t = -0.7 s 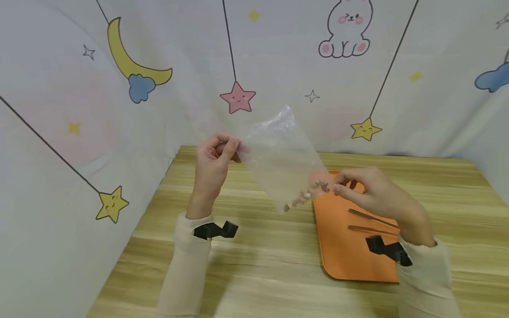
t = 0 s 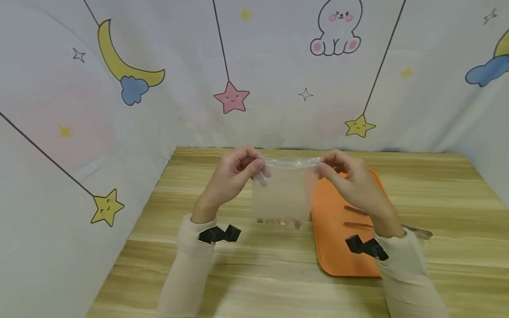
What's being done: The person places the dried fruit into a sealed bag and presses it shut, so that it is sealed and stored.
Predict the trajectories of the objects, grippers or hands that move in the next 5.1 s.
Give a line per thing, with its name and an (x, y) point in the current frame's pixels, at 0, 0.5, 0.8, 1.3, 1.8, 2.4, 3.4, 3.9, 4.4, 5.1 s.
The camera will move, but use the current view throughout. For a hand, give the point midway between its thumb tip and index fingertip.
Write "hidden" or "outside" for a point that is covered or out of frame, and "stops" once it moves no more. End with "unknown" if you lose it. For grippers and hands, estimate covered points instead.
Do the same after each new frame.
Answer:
clear zip bag with dried fruit: (282, 191) (291, 185) (291, 196) (285, 201) (285, 209) (285, 205) (287, 200) (284, 207) (286, 201) (286, 203)
left hand: (259, 165) (264, 169) (278, 179) (281, 183) (280, 185) (280, 184) (277, 185) (277, 187) (274, 184) (278, 187)
right hand: (312, 169) (313, 169) (298, 178) (291, 185) (291, 186) (293, 184) (297, 185) (289, 190) (297, 185) (295, 189)

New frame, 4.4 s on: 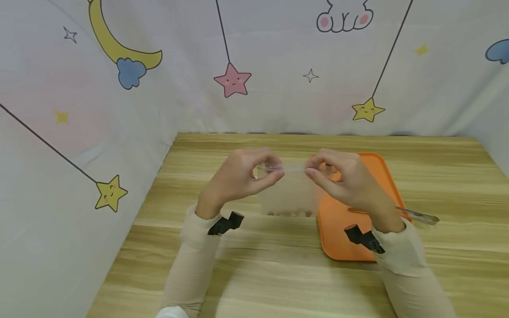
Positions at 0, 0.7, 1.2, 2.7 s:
clear zip bag with dried fruit: (289, 190) (289, 192) (291, 199) (303, 208)
left hand: (277, 173) (280, 176) (289, 179) (262, 193)
right hand: (300, 174) (299, 178) (298, 179) (322, 179)

